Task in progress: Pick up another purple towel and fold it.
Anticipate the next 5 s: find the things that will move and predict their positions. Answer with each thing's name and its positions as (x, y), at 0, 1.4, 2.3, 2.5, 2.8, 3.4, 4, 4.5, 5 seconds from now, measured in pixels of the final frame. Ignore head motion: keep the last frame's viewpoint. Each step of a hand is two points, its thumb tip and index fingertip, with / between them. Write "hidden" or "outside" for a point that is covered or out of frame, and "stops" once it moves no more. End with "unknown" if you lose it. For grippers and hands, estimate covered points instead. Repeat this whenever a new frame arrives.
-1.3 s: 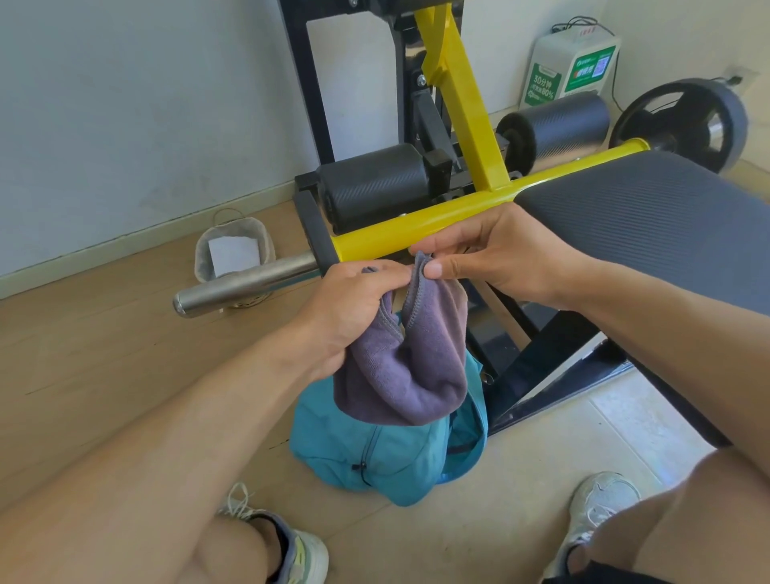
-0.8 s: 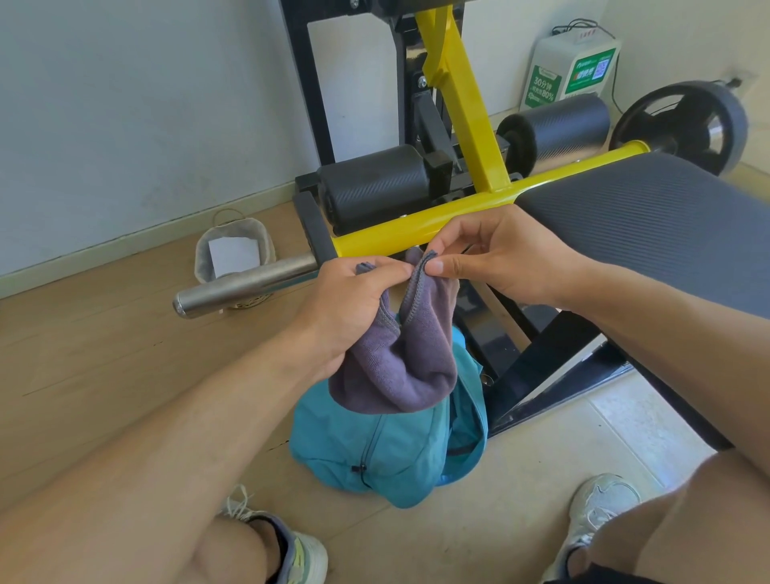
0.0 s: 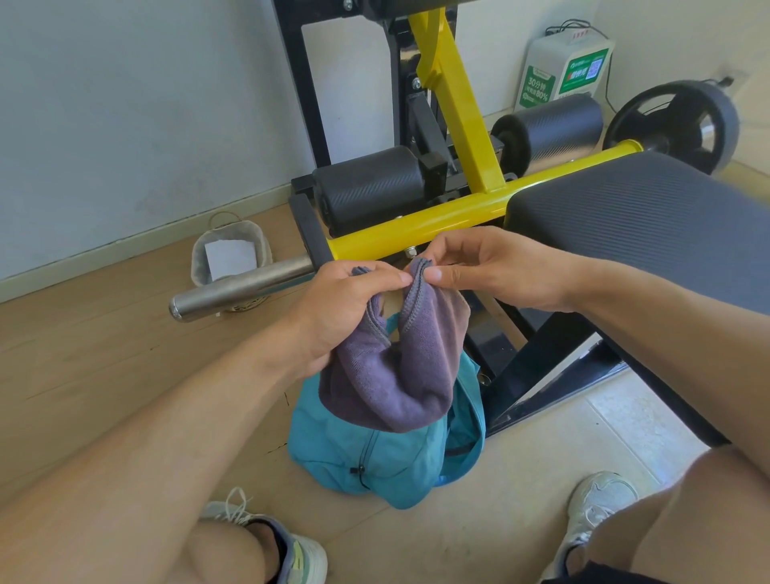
purple towel: (397, 365) (393, 323) (402, 347) (403, 348) (409, 360) (393, 347) (409, 298) (400, 314) (403, 315)
left hand: (407, 277)/(414, 295) (306, 270)/(297, 298) (375, 260)/(388, 293) (367, 257)/(390, 287) (364, 253)/(396, 285) (415, 308)/(401, 292) (371, 249)/(385, 265) (395, 282)/(395, 277) (400, 292)/(374, 261)
right hand: (432, 273)/(423, 280) (474, 258)/(468, 280) (378, 267)/(390, 270) (374, 274)/(383, 275) (374, 310)/(375, 275) (405, 318)/(390, 277) (426, 252)/(419, 254) (389, 302)/(382, 236) (376, 324)/(377, 248)

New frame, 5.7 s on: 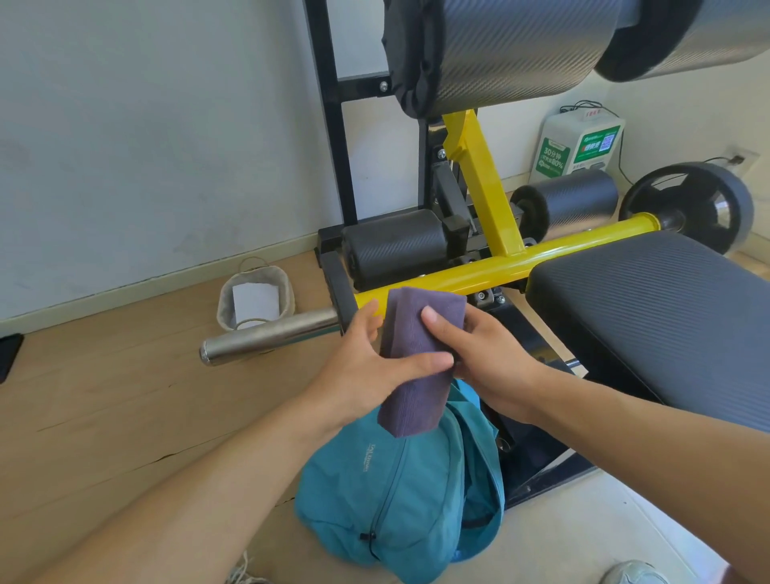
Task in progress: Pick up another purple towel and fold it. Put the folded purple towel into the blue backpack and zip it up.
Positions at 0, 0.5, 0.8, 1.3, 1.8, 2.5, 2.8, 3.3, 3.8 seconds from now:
purple towel: (420, 355) (432, 351) (431, 349) (435, 407) (484, 412) (454, 422) (450, 449) (440, 451) (436, 435)
teal blue backpack: (398, 479) (398, 479) (398, 479) (398, 479) (398, 479) (394, 470) (404, 476) (403, 473) (415, 468)
left hand: (457, 361)/(390, 297) (457, 362)/(431, 368) (427, 349)/(396, 341) (429, 342)/(420, 349) (420, 378)/(406, 376) (421, 482)/(441, 426) (386, 446)/(386, 419) (381, 414)/(386, 443) (414, 424)/(415, 453)
right hand: (421, 316)/(413, 310) (438, 313)/(426, 293) (462, 319)/(443, 307) (426, 400)/(408, 363) (464, 391)/(462, 383) (452, 408)/(447, 368) (443, 427)/(444, 393) (451, 431)/(461, 437) (431, 432)/(434, 436)

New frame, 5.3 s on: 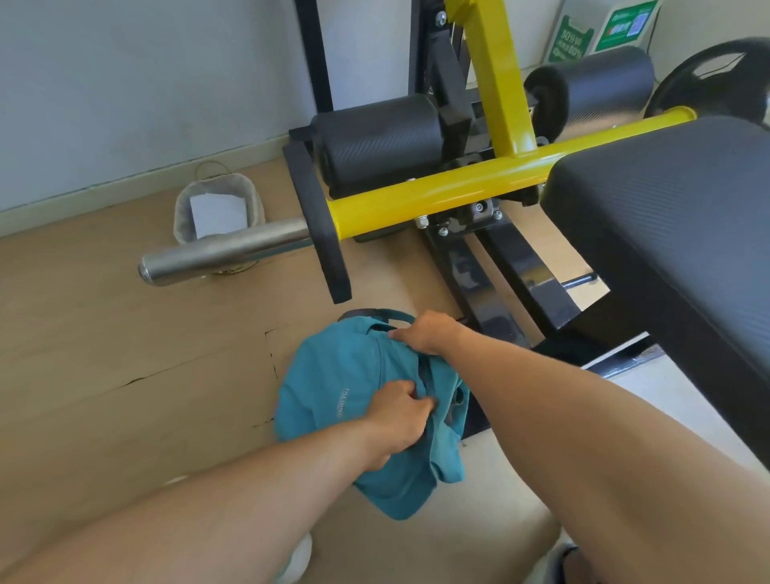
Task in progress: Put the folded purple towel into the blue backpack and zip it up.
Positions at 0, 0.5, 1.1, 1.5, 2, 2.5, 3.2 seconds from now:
teal blue backpack: (371, 403) (375, 408) (386, 430) (376, 428) (371, 428) (364, 428) (352, 370)
left hand: (430, 394)/(427, 409) (432, 390)/(426, 396) (413, 328)/(408, 352) (372, 326)/(387, 324) (407, 323)/(415, 333) (404, 354)/(398, 375) (366, 249)/(364, 266)
right hand: (394, 332)/(419, 334) (403, 316)/(411, 301) (401, 329)/(407, 323) (421, 378)/(419, 364) (410, 346)/(410, 335) (391, 359)/(387, 353) (412, 441)/(396, 436)

